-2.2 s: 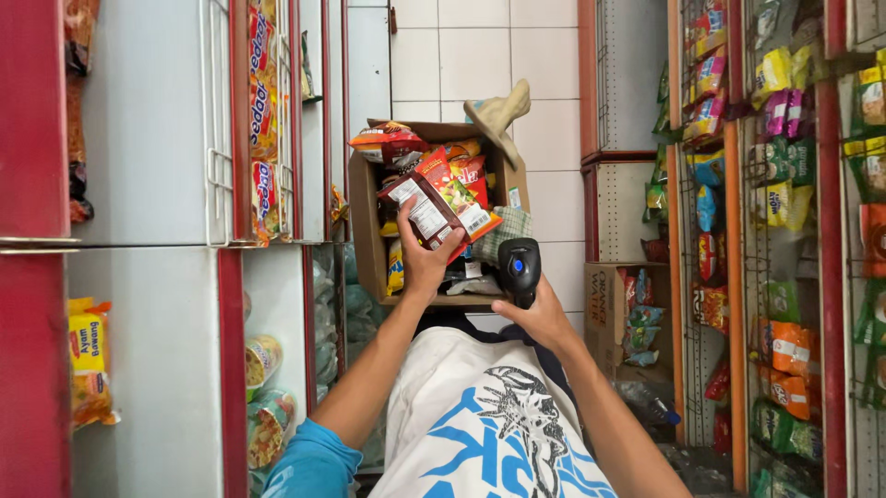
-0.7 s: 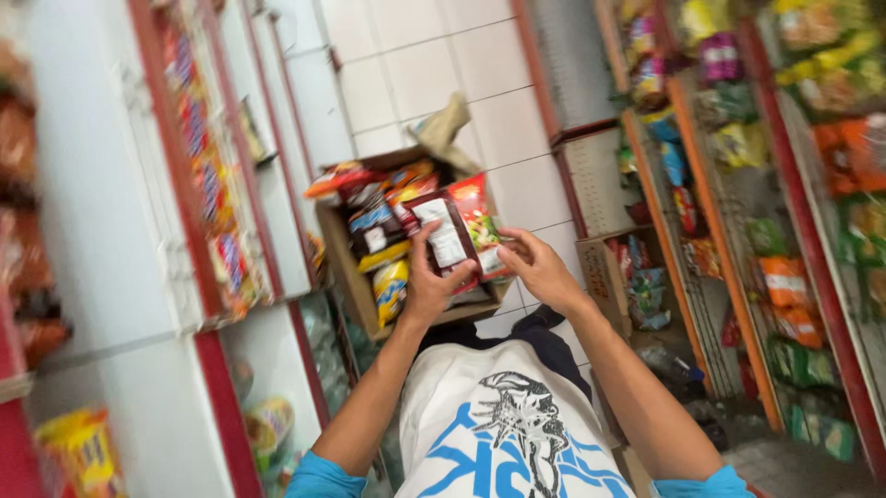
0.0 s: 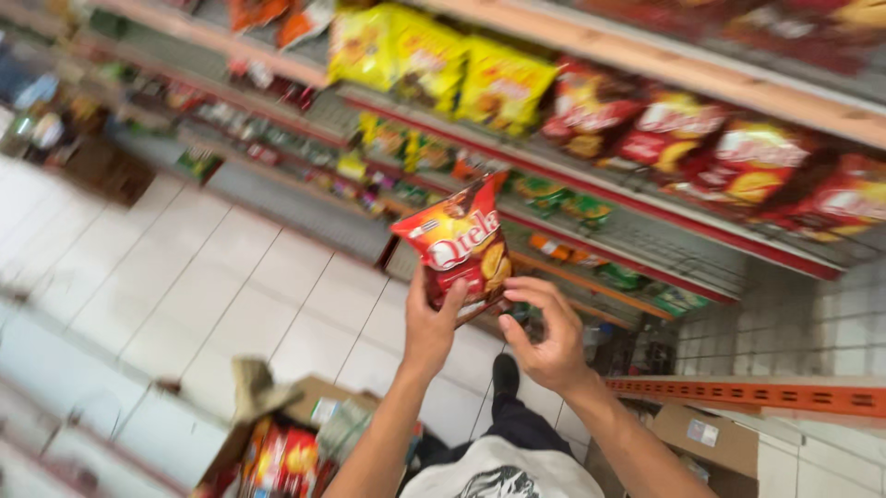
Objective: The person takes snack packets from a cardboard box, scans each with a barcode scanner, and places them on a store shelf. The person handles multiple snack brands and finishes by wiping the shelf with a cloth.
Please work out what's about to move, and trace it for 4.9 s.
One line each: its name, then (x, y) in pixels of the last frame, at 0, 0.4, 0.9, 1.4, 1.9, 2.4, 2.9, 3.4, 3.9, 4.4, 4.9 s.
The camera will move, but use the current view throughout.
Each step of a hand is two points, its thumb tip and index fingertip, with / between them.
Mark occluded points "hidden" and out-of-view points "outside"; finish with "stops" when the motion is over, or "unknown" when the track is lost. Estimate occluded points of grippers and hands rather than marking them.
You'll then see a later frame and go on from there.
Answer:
dark red Qtela barbeque chip bag: (460, 249) (655, 208) outside outside outside outside hidden hidden hidden hidden hidden
orange-red Qtela balado chip bag: (281, 458) (281, 458) (281, 458) (281, 458) (281, 458) (281, 458) (281, 458) (281, 458) (281, 458) (225, 405) (189, 416)
green checked cloth: (346, 429) (346, 429) (346, 429) (346, 429) (346, 429) (346, 429) (346, 429) (346, 429) (342, 380) (333, 394) (331, 343)
left hand: (462, 282)/(444, 252) (638, 247)/(599, 170) (826, 125)/(844, 76) outside (880, 31)/outside (833, 60)/outside (565, 177)/(570, 164) (338, 443)/(335, 437) (304, 420)/(271, 429) (283, 412)/(292, 423) (267, 427)/(247, 428)
right hand: (501, 316)/(510, 289) (682, 282)/(721, 254) outside outside outside (885, 74)/outside (589, 152)/(573, 145) (369, 413)/(363, 406) (350, 418)/(325, 413) (331, 411)/(327, 403) (306, 367)/(306, 356)

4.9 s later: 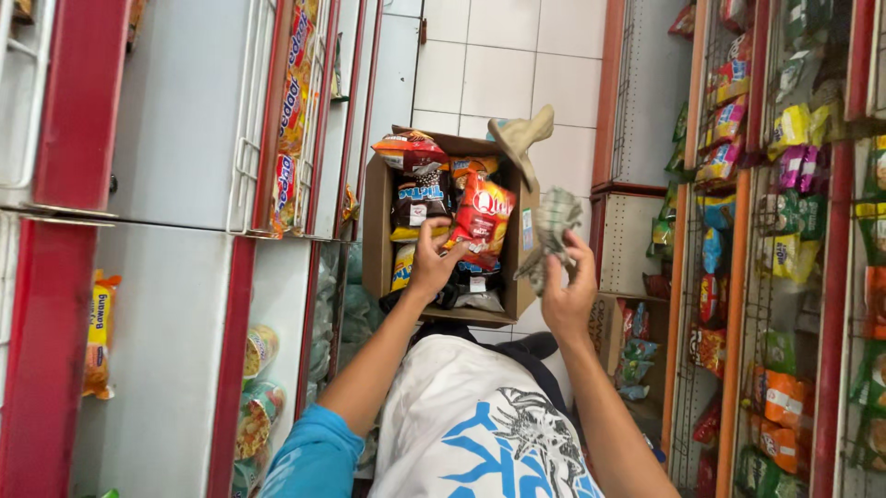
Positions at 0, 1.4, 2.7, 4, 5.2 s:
orange-red Qtela balado chip bag: (480, 217) (479, 292) (438, 254) (379, 240) (371, 227)
black barcode scanner: (396, 297) hidden hidden hidden (487, 227)
green checked cloth: (551, 235) (500, 272) (519, 232) (526, 252) (526, 252)
left hand: (463, 247)/(450, 230) (453, 233)/(463, 227) (440, 267)/(450, 257) (423, 262)/(398, 235) (419, 251)/(389, 231)
right hand: (551, 258)/(559, 249) (515, 283)/(508, 248) (504, 229)/(490, 234) (442, 286)/(454, 275) (466, 236)/(485, 208)

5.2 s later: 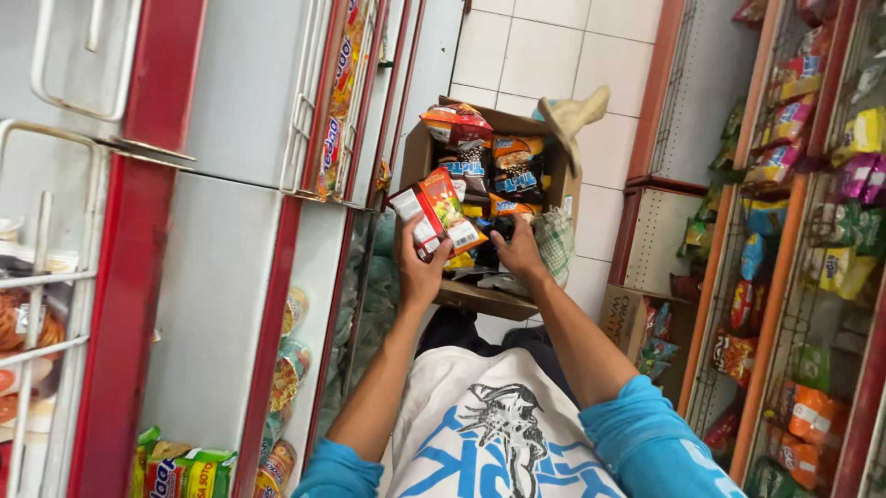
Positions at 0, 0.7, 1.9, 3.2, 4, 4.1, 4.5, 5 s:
orange-red Qtela balado chip bag: (438, 214) (435, 210) (478, 223) (752, 380) outside outside hidden hidden
black barcode scanner: (504, 228) (496, 243) (539, 296) hidden hidden hidden hidden hidden
left hand: (449, 243)/(421, 216) (445, 238)/(418, 214) (487, 249)/(462, 221) (677, 378)/(683, 318) outside outside unknown
right hand: (490, 234)/(514, 209) (483, 260)/(507, 233) (525, 319)/(535, 294) (735, 419)/(741, 398) outside outside unknown

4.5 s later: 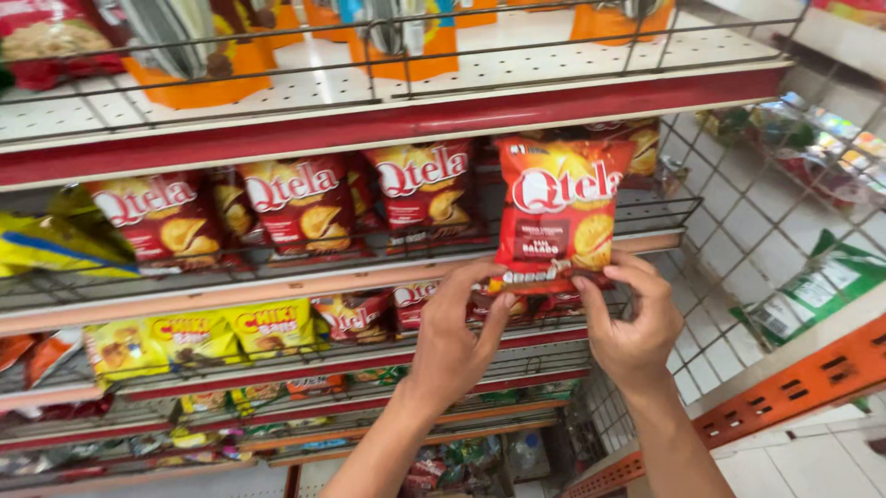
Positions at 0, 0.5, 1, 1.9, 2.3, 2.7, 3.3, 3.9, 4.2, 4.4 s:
orange-red Qtela balado chip bag: (558, 210) (553, 164) (536, 167) (501, 162) hidden hidden hidden hidden hidden hidden
left hand: (509, 296)/(499, 269) (519, 238)/(515, 206) (529, 244)/(509, 205) (403, 348)/(404, 338) outside outside outside outside outside outside
right hand: (575, 278)/(613, 262) (589, 208)/(594, 193) (560, 201)/(565, 202) (440, 297)/(431, 298) outside outside outside outside outside outside

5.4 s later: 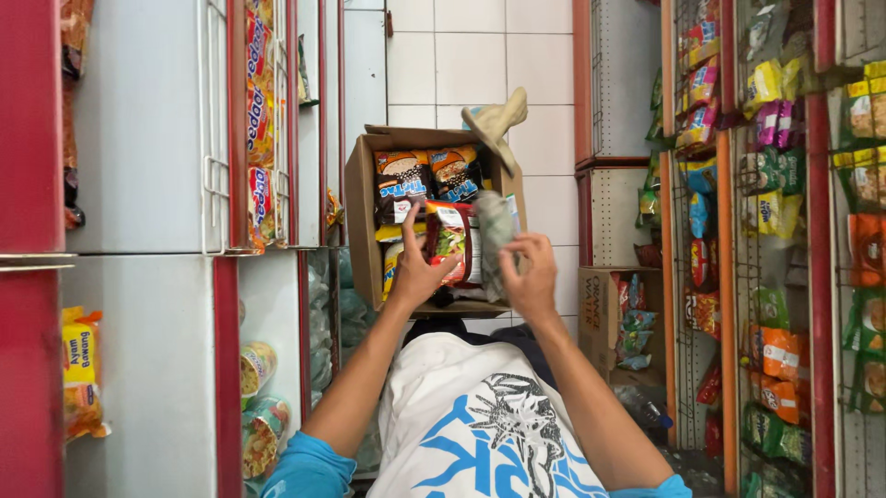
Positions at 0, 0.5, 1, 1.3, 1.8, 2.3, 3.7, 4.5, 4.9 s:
dark red Qtela barbeque chip bag: (453, 243) (470, 269) (486, 243) (417, 230) (389, 257) (383, 266) (514, 273) (431, 258) (456, 287)
black barcode scanner: (427, 286) (427, 286) (427, 286) (427, 286) (446, 264) (452, 243) (535, 309) (500, 274) (465, 308)
green checked cloth: (496, 238) (488, 226) (527, 212) (487, 237) (508, 274) stops
left hand: (458, 258)/(417, 206) (482, 269)/(454, 218) (466, 247)/(459, 217) (408, 236)/(396, 232) (401, 260)/(373, 231) (393, 264)/(382, 243) (506, 268)/(484, 224) (438, 262)/(390, 230) (450, 290)/(437, 276)
right hand: (504, 254)/(507, 249) (492, 256)/(489, 225) (528, 241)/(525, 215) (496, 264)/(491, 237) (447, 287)/(448, 271) (485, 262)/(478, 239) (512, 322)/(511, 306) (490, 287)/(498, 284) (491, 268)/(480, 266)

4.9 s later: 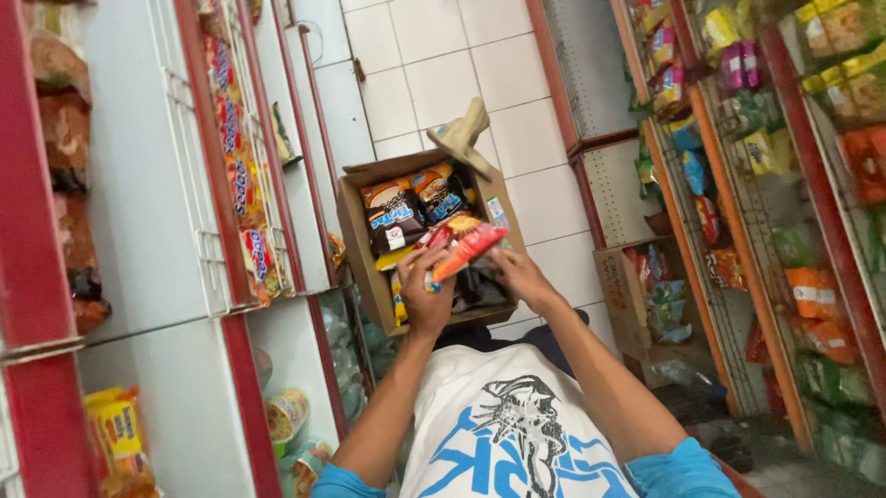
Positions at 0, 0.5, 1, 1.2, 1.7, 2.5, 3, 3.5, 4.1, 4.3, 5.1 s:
dark red Qtela barbeque chip bag: (461, 249) (767, 308) outside hidden hidden hidden hidden hidden hidden hidden hidden
black barcode scanner: (471, 284) (471, 284) (471, 284) (471, 284) (471, 284) (471, 284) (471, 284) (471, 284) (471, 284) (403, 211) (403, 266)
green checked cloth: (511, 256) (511, 256) (511, 256) (511, 256) (511, 256) (511, 256) (511, 256) (511, 256) (462, 229) (461, 222) (473, 223)
left hand: (455, 267)/(443, 254) (671, 301)/(708, 293) outside unknown
right hand: (494, 251)/(485, 251) (780, 331)/(792, 297) outside outside unknown

